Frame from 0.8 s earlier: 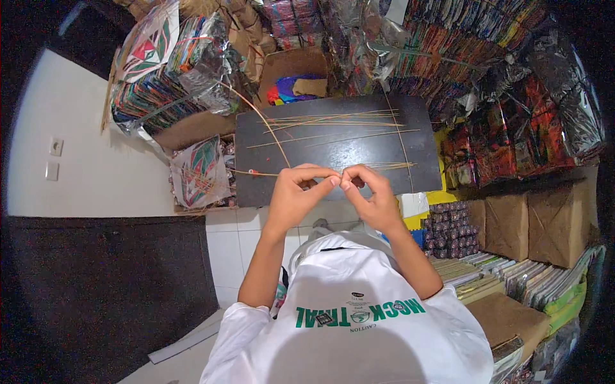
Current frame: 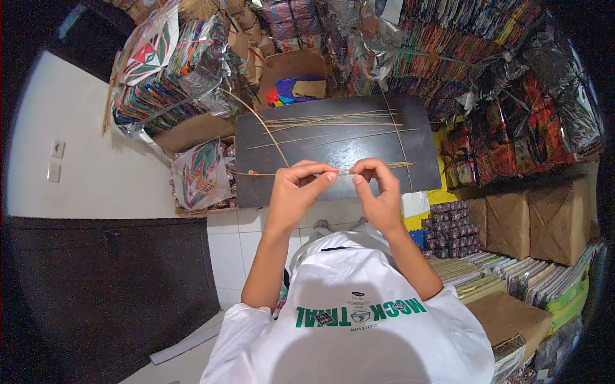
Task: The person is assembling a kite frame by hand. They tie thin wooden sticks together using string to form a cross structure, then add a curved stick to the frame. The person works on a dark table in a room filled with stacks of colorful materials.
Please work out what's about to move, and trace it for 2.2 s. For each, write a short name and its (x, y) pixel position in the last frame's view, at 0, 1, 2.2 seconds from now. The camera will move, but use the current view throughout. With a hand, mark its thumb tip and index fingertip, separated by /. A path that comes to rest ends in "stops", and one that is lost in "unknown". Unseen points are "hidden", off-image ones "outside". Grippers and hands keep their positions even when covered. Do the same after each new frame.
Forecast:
right hand: (355, 179)/(356, 171) (348, 182)/(347, 183) (347, 181)/(347, 182)

